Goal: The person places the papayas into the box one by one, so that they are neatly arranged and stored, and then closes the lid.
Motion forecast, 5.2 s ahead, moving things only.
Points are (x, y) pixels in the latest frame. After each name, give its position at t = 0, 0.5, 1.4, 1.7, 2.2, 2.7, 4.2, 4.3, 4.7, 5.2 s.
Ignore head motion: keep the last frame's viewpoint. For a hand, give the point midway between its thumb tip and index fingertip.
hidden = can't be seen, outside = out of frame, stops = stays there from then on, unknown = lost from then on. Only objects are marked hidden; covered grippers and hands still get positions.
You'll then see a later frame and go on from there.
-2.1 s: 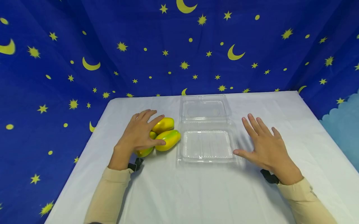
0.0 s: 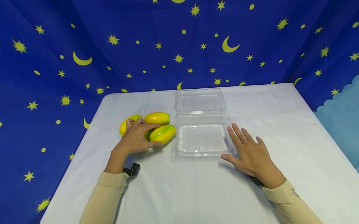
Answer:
yellow-green papaya: (163, 134) (160, 133) (163, 130) (167, 131) (184, 129) (204, 129) (220, 141) stops
left hand: (160, 135) (157, 133) (157, 131) (162, 131) (178, 129) (198, 129) (214, 142) stops

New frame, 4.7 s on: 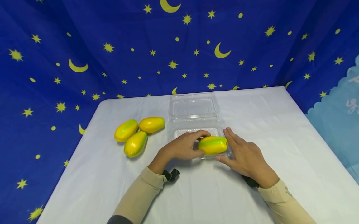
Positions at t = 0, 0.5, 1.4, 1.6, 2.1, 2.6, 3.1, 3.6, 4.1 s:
left hand: (207, 145) (208, 144) (171, 116) (165, 114) (147, 113) (135, 126) (132, 134) (133, 138) (134, 140)

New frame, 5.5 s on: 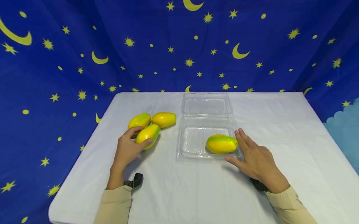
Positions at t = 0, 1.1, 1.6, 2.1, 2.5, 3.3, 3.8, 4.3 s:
yellow-green papaya: (148, 136) (186, 109) (200, 108) (209, 113) (217, 117) (221, 124) stops
left hand: (146, 134) (181, 105) (196, 105) (206, 110) (215, 115) (221, 122) (222, 124) (220, 126)

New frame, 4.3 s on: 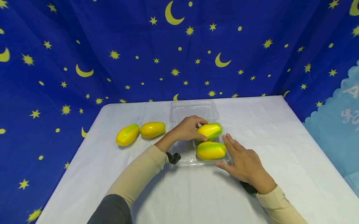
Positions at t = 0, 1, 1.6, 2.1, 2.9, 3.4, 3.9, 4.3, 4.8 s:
left hand: (207, 132) (206, 131) (205, 125) (195, 116) (160, 111) (150, 111) (134, 110) (128, 114) (130, 121)

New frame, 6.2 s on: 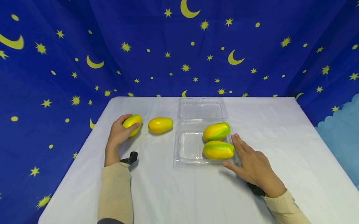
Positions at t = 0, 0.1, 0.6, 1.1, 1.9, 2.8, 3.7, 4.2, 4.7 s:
yellow-green papaya: (132, 125) (131, 124) (129, 120) (133, 115) (155, 111) (175, 115) (187, 123) (191, 128) (193, 131)
left hand: (133, 118) (132, 117) (130, 113) (133, 108) (156, 105) (176, 112) (189, 121) (193, 127) (194, 130)

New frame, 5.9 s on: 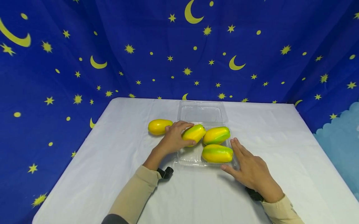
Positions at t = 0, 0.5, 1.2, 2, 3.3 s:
left hand: (194, 133) (193, 131) (186, 122) (169, 113) (164, 119)

